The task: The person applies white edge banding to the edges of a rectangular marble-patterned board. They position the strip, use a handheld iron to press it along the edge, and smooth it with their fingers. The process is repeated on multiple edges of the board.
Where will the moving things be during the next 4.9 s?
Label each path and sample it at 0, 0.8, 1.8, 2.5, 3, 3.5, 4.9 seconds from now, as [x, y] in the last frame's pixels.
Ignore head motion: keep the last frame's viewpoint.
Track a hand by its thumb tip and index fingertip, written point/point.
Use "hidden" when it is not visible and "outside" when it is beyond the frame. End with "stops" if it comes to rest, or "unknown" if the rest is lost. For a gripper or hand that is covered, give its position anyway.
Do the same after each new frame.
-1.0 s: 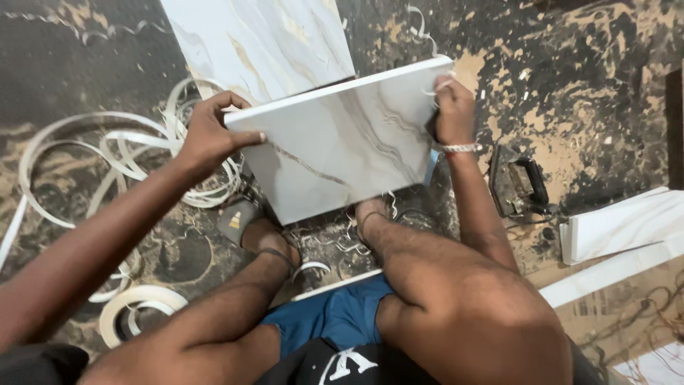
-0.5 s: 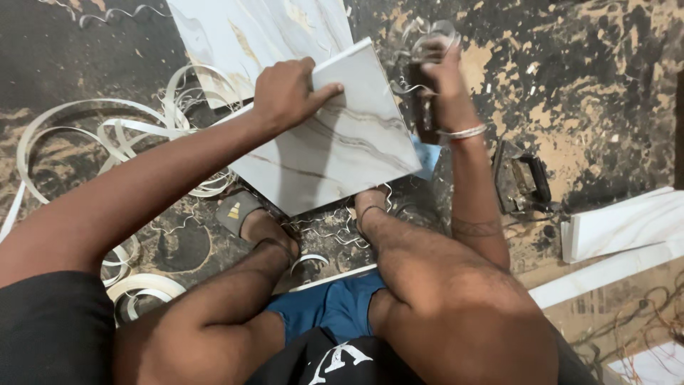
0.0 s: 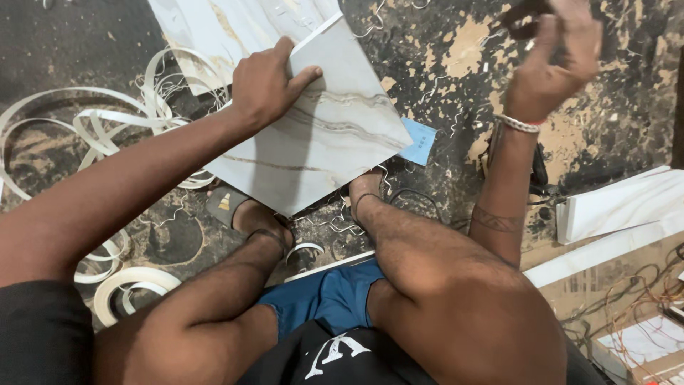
marble-patterned board with white edge: [305, 128] [303, 127] [317, 127] [326, 126] [322, 126] [319, 134] [316, 124]
dark flat metal scraper blade: [531, 18] [402, 178] [420, 117] [428, 44] [430, 47] [435, 6] outside
left hand: [318, 71]/[284, 63] [305, 67]/[275, 61] [343, 69]/[307, 55] [364, 75]/[333, 50] [364, 75]/[333, 50] [366, 78]/[336, 53] [362, 56]/[335, 51]
right hand: [547, 13]/[548, 4] [408, 143]/[404, 140] [408, 119]/[412, 111] [411, 31]/[415, 28] [416, 21]/[411, 16] [418, 24]/[411, 16] outside

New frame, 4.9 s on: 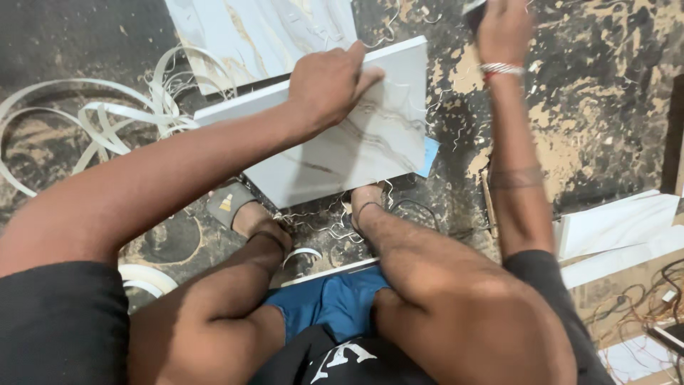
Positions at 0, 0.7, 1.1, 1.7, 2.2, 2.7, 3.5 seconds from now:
marble-patterned board with white edge: [329, 134] [342, 142] [340, 147] [335, 154] [333, 158] [330, 137] [330, 128]
dark flat metal scraper blade: [477, 19] [450, 77] [457, 89] [563, 28] [538, 30] [469, 32] [429, 88]
left hand: [380, 71]/[352, 64] [389, 92]/[363, 73] [393, 95]/[368, 77] [395, 97]/[370, 82] [397, 97]/[372, 80] [382, 72]/[357, 71] [321, 63]/[304, 67]
right hand: outside [452, 61]/[452, 50] [449, 59]/[448, 52] [451, 63]/[454, 52] [426, 66]/[430, 64] [459, 3]/[462, 3] [416, 145]/[418, 130]

